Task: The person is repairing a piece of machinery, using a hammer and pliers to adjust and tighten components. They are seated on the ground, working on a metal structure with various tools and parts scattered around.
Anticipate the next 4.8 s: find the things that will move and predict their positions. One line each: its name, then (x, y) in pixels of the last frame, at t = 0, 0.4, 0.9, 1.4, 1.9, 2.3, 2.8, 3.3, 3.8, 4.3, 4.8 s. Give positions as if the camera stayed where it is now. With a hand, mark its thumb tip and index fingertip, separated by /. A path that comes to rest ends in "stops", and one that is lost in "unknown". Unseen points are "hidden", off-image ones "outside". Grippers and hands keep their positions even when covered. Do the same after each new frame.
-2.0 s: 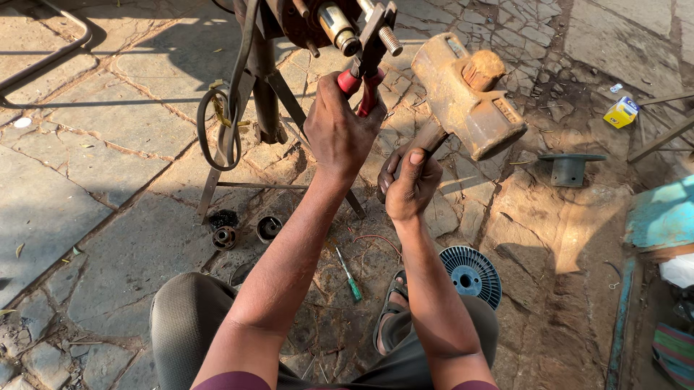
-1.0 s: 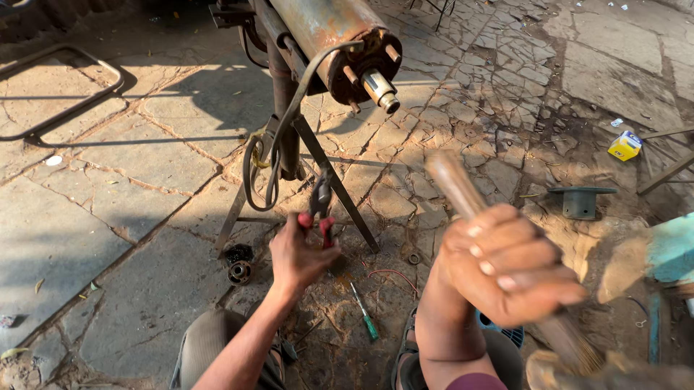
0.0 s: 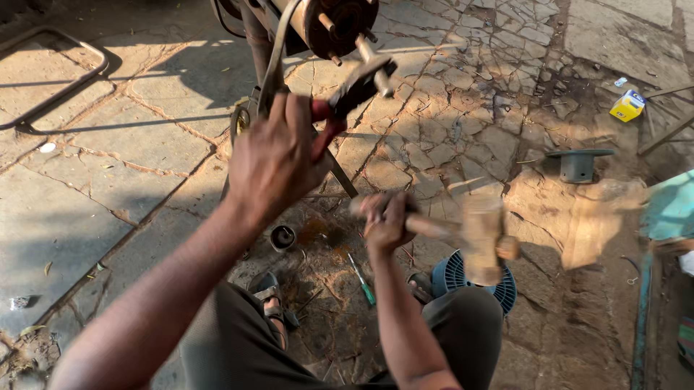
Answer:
rusty short-handled sledgehammer: (466, 237) (437, 148) (452, 95) (582, 245) (548, 181) (491, 157) (460, 81) (638, 239) (502, 178) (373, 291) (374, 277)
red-handled pliers: (342, 103) (366, 53) (367, 46) (375, 36) (390, 62) (375, 59) (384, 46) (380, 44) (397, 83) (336, 278) (328, 303)
short steel shaft piece: (374, 67) (393, 31) (396, 24) (396, 18) (410, 36) (412, 34) (415, 31) (411, 28) (417, 48) hidden hidden
left hand: (324, 131)/(299, 115) (327, 73)/(297, 58) (344, 63)/(308, 35) (356, 42)/(317, 52) (350, 76)/(323, 61) (322, 71)/(315, 48) (343, 51)/(316, 41) (354, 46)/(314, 48) (349, 87)/(330, 75) (343, 268)/(339, 281) (337, 323)/(311, 321)
right hand: (402, 195)/(390, 210) (407, 190)/(384, 190) (414, 146)/(385, 154) (541, 212)/(481, 163) (491, 207)/(447, 190) (452, 191)/(410, 190) (419, 137)/(388, 151) (567, 200)/(508, 175) (466, 192)/(429, 195) (347, 286)/(346, 297) (364, 305)/(371, 310)

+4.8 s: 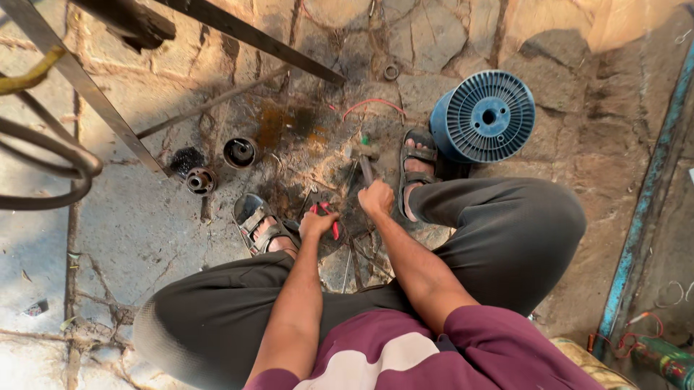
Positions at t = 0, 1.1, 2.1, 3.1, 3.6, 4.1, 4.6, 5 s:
grey-blue T-handle hex key: hidden hidden (337, 107) hidden hidden (187, 0) (208, 39) (112, 93)
left hand: (341, 213)/(315, 217) (311, 188)/(303, 191) unknown
right hand: (362, 187)/(372, 188) (321, 191)/(331, 179) (331, 61)/(279, 68) unknown

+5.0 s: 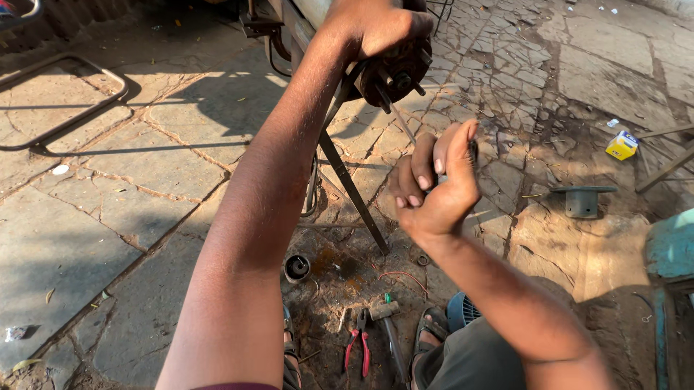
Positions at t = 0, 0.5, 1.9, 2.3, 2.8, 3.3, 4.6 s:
grey-blue T-handle hex key: (434, 168) (422, 155) (465, 148) (422, 181) (440, 172) (442, 165) (444, 157)
right hand: (480, 125)/(445, 161) (383, 192)/(411, 183) (465, 132)/(500, 110) (499, 131)/(445, 162) (510, 113)/(466, 164) (402, 183)/(442, 189) (434, 128)/(443, 125)

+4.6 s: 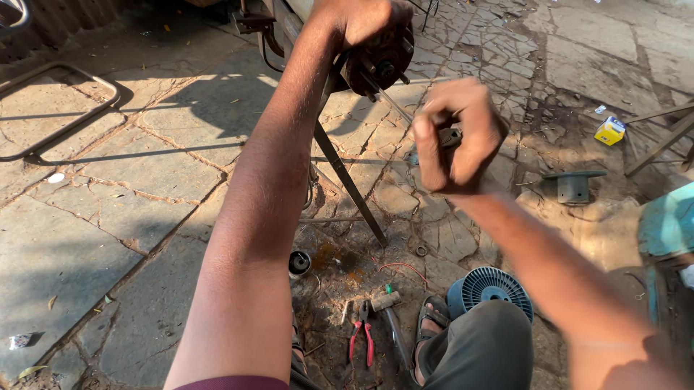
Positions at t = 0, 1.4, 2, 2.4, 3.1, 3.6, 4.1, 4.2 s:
grey-blue T-handle hex key: (436, 136) (418, 145) (436, 139) (444, 137) (441, 133) (449, 131) (435, 142) (439, 140)
right hand: (425, 109)/(434, 106) (388, 133)/(407, 114) (406, 160)/(430, 114) (419, 156)/(425, 138) (426, 154)/(440, 126) (437, 151)/(446, 132) (411, 169)/(438, 125) (405, 160)/(409, 154)

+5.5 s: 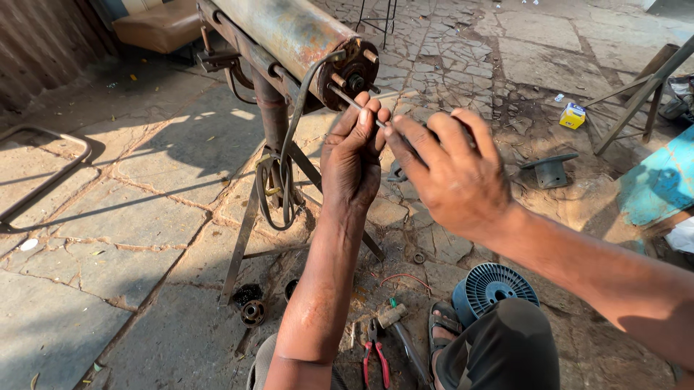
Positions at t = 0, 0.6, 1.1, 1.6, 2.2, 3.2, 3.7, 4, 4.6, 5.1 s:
grey-blue T-handle hex key: (395, 136) (413, 145) (414, 147) (415, 146) (408, 149) (406, 142) (405, 164) (405, 166) (414, 149) (413, 150)
left hand: (363, 113)/(365, 92) (360, 117)/(362, 92) (361, 113)/(370, 104) (361, 113)/(368, 96) (359, 113)/(364, 94) (355, 115)/(362, 89) (357, 116)/(363, 96) (358, 117)/(362, 97) (364, 114)/(375, 112) (361, 115)/(370, 102)
right hand: (401, 163)/(403, 118) (406, 170)/(414, 138) (406, 174)/(410, 150) (399, 184)/(432, 118) (395, 170)/(409, 145) (397, 166)/(387, 152) (401, 191)/(421, 170) (398, 197)/(410, 180) (404, 182)/(428, 120) (415, 184)/(421, 134)

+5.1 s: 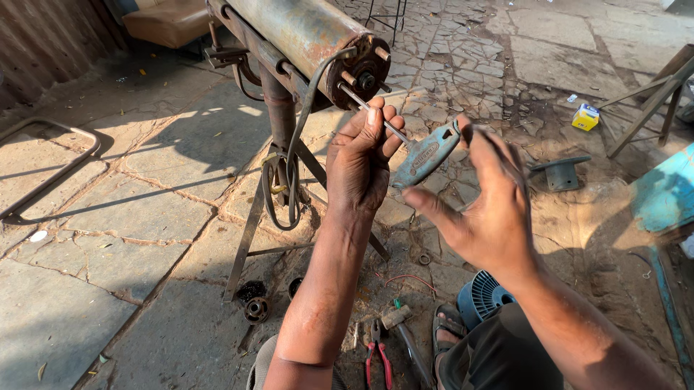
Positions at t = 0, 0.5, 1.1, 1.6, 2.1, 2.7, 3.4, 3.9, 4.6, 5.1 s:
grey-blue T-handle hex key: (423, 153) (428, 152) (422, 155) (419, 164) (409, 165) (426, 158) (413, 171) (422, 164) stops
left hand: (370, 116)/(380, 102) (372, 115)/(381, 100) (369, 115)/(379, 91) (374, 121)/(391, 110) (363, 125)/(388, 103) (371, 120)/(382, 95) (363, 128)/(385, 119) (371, 126)/(384, 99) (366, 127)/(379, 117) (363, 126)/(382, 121)
right hand: (425, 188)/(433, 138) (421, 184)/(436, 140) (422, 180)/(444, 139) (426, 190)/(471, 134) (409, 183)/(413, 165) (417, 202)/(485, 140) (418, 182)/(412, 167) (406, 190)/(462, 141) (431, 192)/(483, 140) (429, 190)/(431, 158)

